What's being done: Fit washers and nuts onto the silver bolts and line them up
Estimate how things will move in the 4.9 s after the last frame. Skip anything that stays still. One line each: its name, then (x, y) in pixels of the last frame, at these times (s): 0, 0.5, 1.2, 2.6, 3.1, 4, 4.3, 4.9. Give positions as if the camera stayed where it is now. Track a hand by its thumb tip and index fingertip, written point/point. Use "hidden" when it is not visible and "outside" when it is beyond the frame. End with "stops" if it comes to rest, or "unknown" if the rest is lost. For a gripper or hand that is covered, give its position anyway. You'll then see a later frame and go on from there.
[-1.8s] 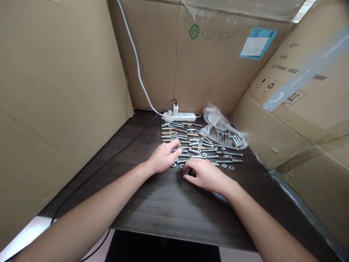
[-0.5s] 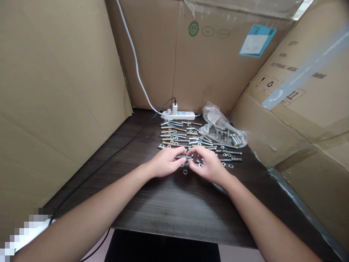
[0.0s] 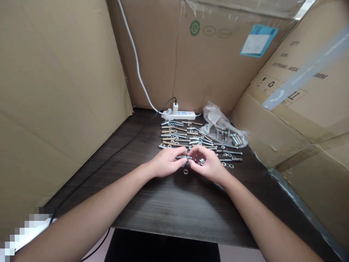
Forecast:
silver hex nut: (186, 172) (186, 172) (186, 172) (186, 172) (186, 172) (186, 172) (186, 172) (178, 171)
thin spring washer: (188, 157) (189, 158) (189, 157) (190, 173) (190, 173) (190, 173) (190, 173) (182, 173)
flat silver washer: hidden hidden hidden (189, 156) (189, 157) (194, 173) (193, 172) (186, 172)
right hand: (191, 162)/(190, 158) (190, 162)/(189, 157) (189, 161)/(191, 157) (193, 162)/(190, 156) (190, 162)/(189, 158) (196, 175)/(196, 174) (195, 174)/(193, 174) (189, 175)/(186, 173)

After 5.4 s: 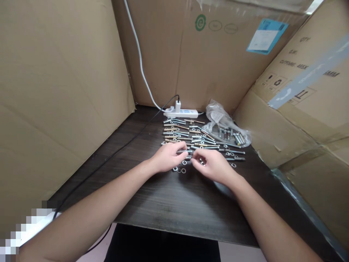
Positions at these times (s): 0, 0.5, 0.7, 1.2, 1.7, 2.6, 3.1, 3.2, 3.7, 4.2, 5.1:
silver bolt: (185, 151) (185, 154) (185, 153) (183, 152) (169, 153) (170, 164) (171, 164) (168, 164) (168, 164) (168, 164) hidden
silver bolt sleeve: hidden hidden hidden (189, 152) (196, 158) (185, 166) stops
left hand: (187, 154)/(184, 156) (190, 157)/(186, 160) (190, 153)/(186, 159) (187, 147)/(181, 155) (170, 155)/(166, 161) (169, 165)/(168, 165) (170, 160)/(171, 161) (171, 152)/(172, 154) (161, 131)/(160, 138) (165, 137)/(163, 144) (184, 148)/(180, 153)
right hand: (192, 163)/(192, 163) (191, 159)/(187, 156) (191, 158)/(189, 155) (193, 156)/(191, 154) (196, 160)/(195, 158) (191, 166)/(191, 166) (192, 161)/(190, 161) (194, 157)/(193, 158) (229, 136)/(227, 138) (219, 132)/(223, 138) (193, 149)/(191, 142)

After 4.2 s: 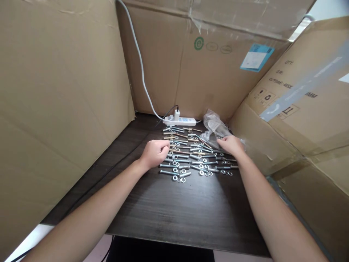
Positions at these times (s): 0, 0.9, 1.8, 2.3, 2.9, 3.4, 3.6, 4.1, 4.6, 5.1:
left hand: (166, 147)/(164, 154) (184, 158)/(180, 162) (184, 159)/(182, 162) (183, 159)/(182, 162) (184, 160)/(183, 162) (184, 159)/(183, 162) (183, 159)/(182, 162) (184, 159)/(183, 162) (183, 158)/(180, 163) (183, 159)/(178, 163)
right hand: (217, 141)/(220, 147) (193, 160)/(191, 153) (193, 162)/(191, 157) (192, 162)/(189, 159) (191, 163)/(190, 161) (192, 162)/(190, 161) (192, 161)/(190, 164) (193, 160)/(191, 166) (191, 163)/(189, 158) (190, 163)/(188, 159)

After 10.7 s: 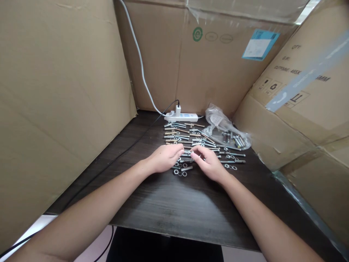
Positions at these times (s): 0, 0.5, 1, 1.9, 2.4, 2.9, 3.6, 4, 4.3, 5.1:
silver hex nut: (192, 153) (193, 152) (193, 152) (197, 149) (215, 177) (210, 176) stops
right hand: (191, 155)/(191, 157) (193, 152)/(194, 160) (193, 154)/(190, 153) (198, 153)/(199, 149) (214, 181)/(218, 181) (196, 160)/(196, 157) (192, 157)/(190, 154) (194, 158)/(192, 155) (194, 158)/(192, 156) (196, 155)/(195, 155)

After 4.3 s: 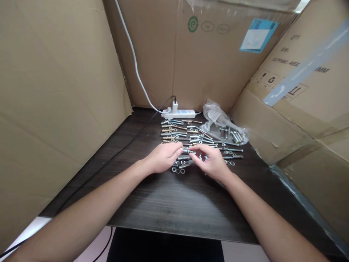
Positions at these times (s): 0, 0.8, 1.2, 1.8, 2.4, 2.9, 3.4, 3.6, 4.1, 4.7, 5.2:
silver bolt with sleeve: (185, 151) (185, 148) (182, 143) (179, 141) (179, 142) (180, 143) (179, 142) (179, 143) (179, 142) (182, 146) (183, 147)
thin spring washer: (190, 151) hidden hidden (184, 157) (189, 159) (202, 174) hidden hidden hidden (204, 178) (203, 176)
left hand: (183, 150)/(179, 156) (183, 149)/(179, 156) (179, 143)/(174, 150) (176, 141)/(172, 149) (178, 142)/(172, 149) (178, 143)/(172, 150) (177, 143)/(173, 150) (178, 143)/(173, 150) (178, 143)/(172, 150) (180, 146)/(175, 153) (181, 148)/(176, 155)
right hand: (192, 156)/(189, 153) (194, 153)/(193, 152) (197, 148)/(196, 148) (195, 157)/(184, 158) (198, 162)/(190, 161) (203, 172)/(205, 177) (186, 161)/(186, 161) (186, 161)/(185, 160) (190, 169)/(189, 166) (208, 169)/(206, 168) (207, 177)/(206, 177)

